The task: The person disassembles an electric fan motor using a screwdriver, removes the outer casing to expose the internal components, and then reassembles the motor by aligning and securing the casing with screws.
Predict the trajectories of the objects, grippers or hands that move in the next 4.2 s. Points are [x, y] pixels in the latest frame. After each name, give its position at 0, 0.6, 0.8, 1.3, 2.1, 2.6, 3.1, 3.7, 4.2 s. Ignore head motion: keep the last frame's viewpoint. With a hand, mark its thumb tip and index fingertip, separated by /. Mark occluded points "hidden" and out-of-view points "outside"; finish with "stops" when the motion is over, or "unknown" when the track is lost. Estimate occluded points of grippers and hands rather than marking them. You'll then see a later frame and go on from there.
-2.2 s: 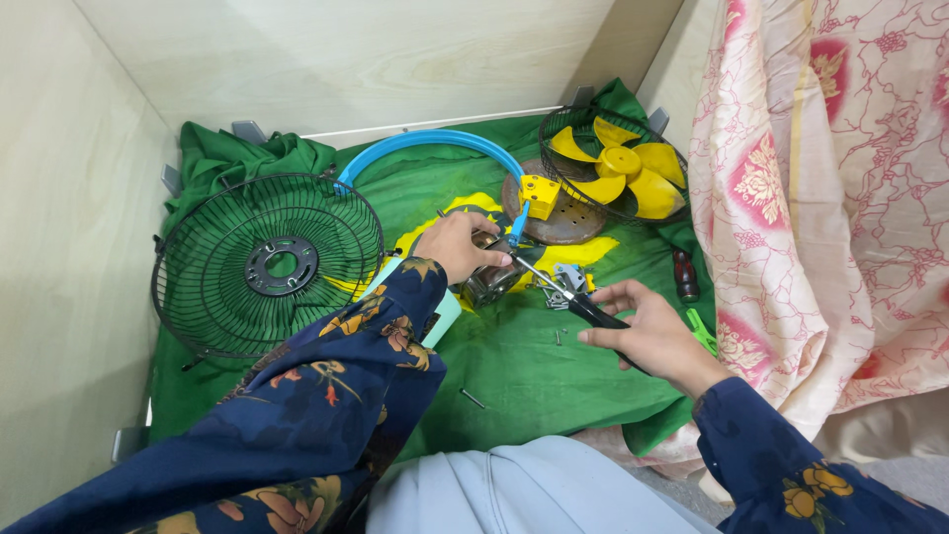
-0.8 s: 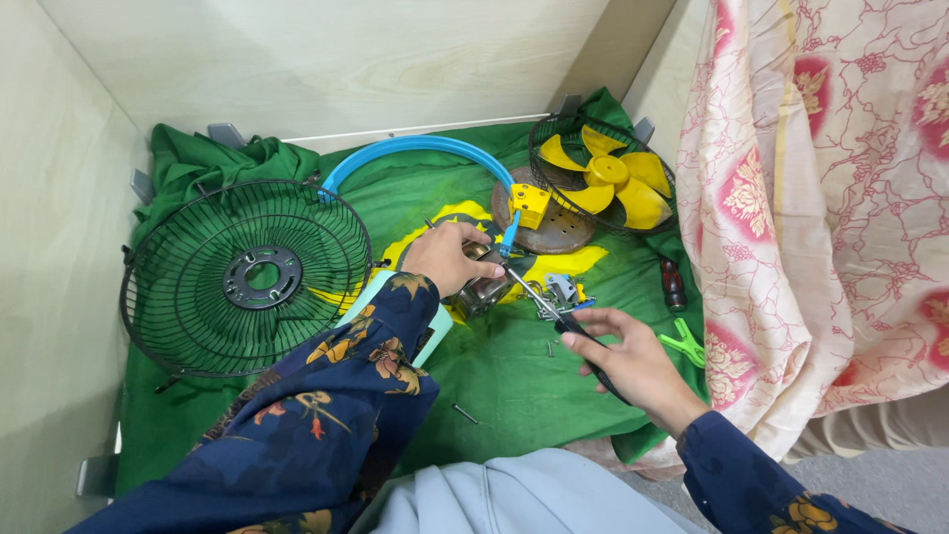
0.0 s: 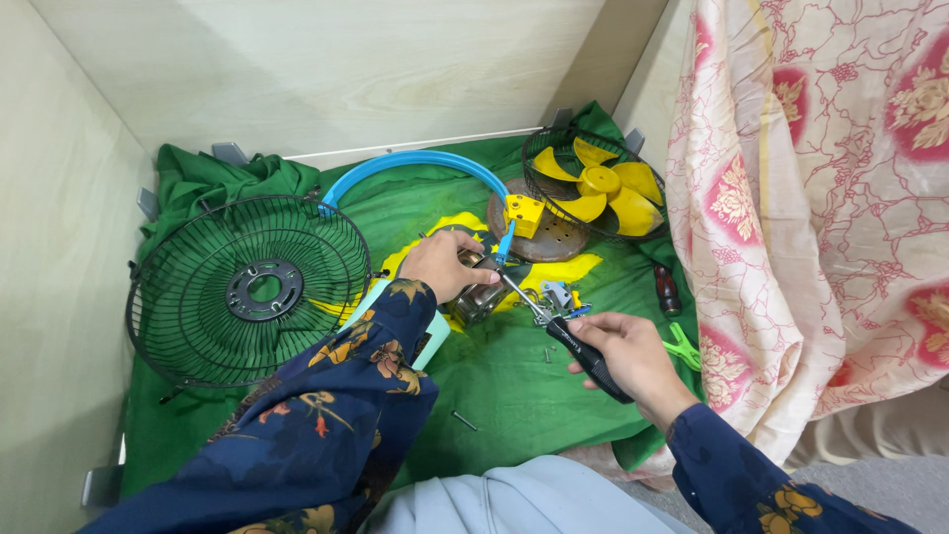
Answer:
black-handled screwdriver: [556, 326] [560, 326] [547, 317] [593, 323] [526, 243] [520, 246] [518, 245] [513, 246] [530, 251]
metal fan motor: [477, 292] [477, 298] [480, 302] [478, 301] [475, 297] [471, 300] [472, 292] [486, 292] [491, 277]
left hand: [495, 280]/[477, 251] [494, 293]/[483, 261] [498, 296]/[487, 267] [496, 289]/[486, 266] [491, 283]/[480, 261] [492, 273]/[480, 265] [487, 258]/[481, 256] [503, 259]/[489, 262] [501, 301]/[491, 248]
right hand: [573, 329]/[568, 329] [573, 353]/[573, 326] [567, 327]/[562, 313] [587, 328]/[582, 332] [504, 286]/[520, 277] [501, 289]/[515, 274] [502, 285]/[519, 278] [507, 284]/[519, 272] [508, 285]/[529, 286]

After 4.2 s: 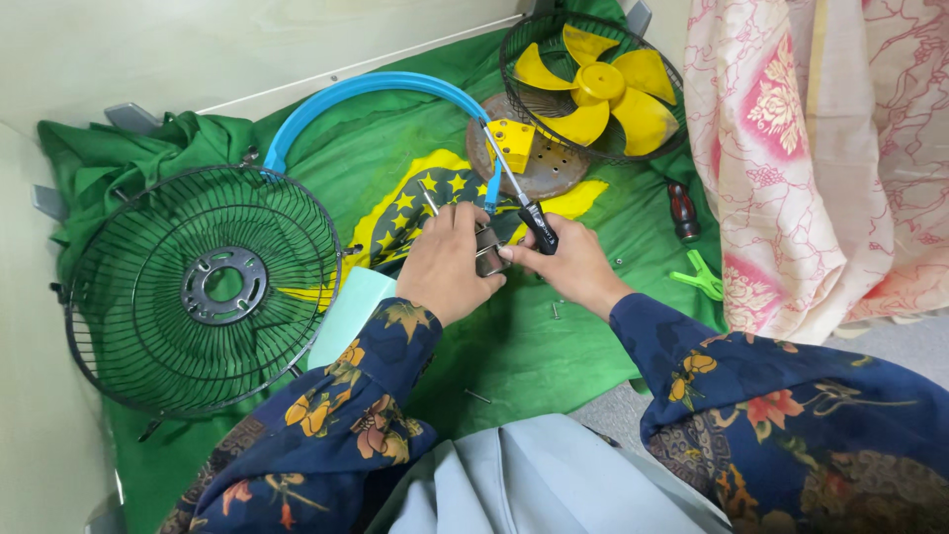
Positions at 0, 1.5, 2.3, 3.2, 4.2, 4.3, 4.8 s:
black-handled screwdriver: [528, 209] [585, 308] [572, 318] [563, 312] [553, 320] [551, 318] [569, 303]
metal fan motor: [485, 249] [479, 261] [480, 265] [475, 262] [474, 267] [474, 268] [461, 267]
left hand: [500, 279]/[480, 217] [499, 268]/[458, 215] [503, 270]/[462, 217] [498, 271]/[457, 213] [495, 276]/[458, 215] [498, 275]/[456, 215] [456, 227]/[452, 222]
right hand: [506, 254]/[531, 251] [588, 362]/[594, 302] [594, 366]/[594, 315] [592, 331]/[577, 312] [568, 331]/[561, 322] [554, 346]/[563, 317] [590, 342]/[584, 301]

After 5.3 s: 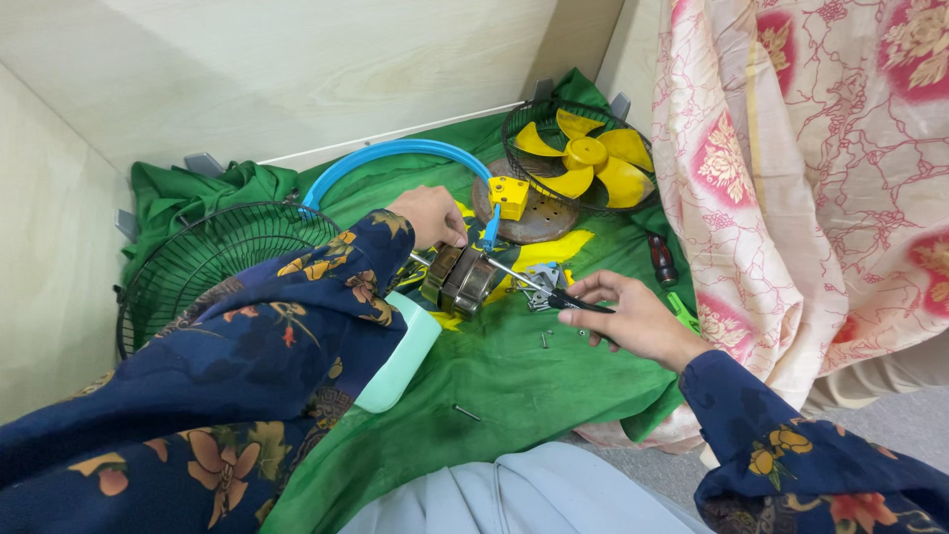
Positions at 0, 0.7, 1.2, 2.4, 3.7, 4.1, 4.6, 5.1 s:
right hand: [568, 320]/[571, 297] [571, 323]/[573, 294] [574, 307]/[576, 300] [579, 327]/[579, 290] [588, 299]/[585, 287] [582, 307]/[583, 293] [582, 310]/[583, 285] [587, 297]/[588, 285]

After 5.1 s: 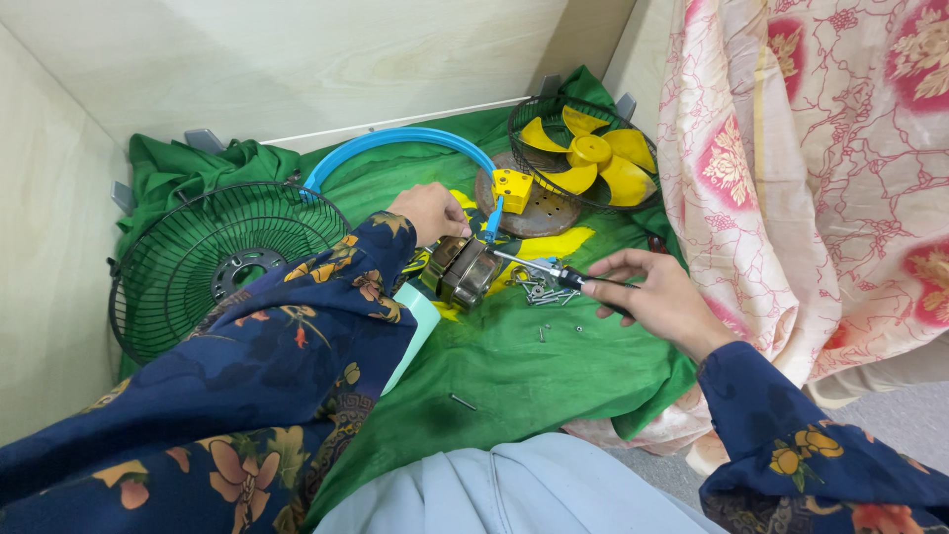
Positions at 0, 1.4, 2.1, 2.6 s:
right hand: [588, 291]/[589, 279] [583, 313]/[577, 295] [589, 316]/[582, 295] [590, 307]/[585, 296]

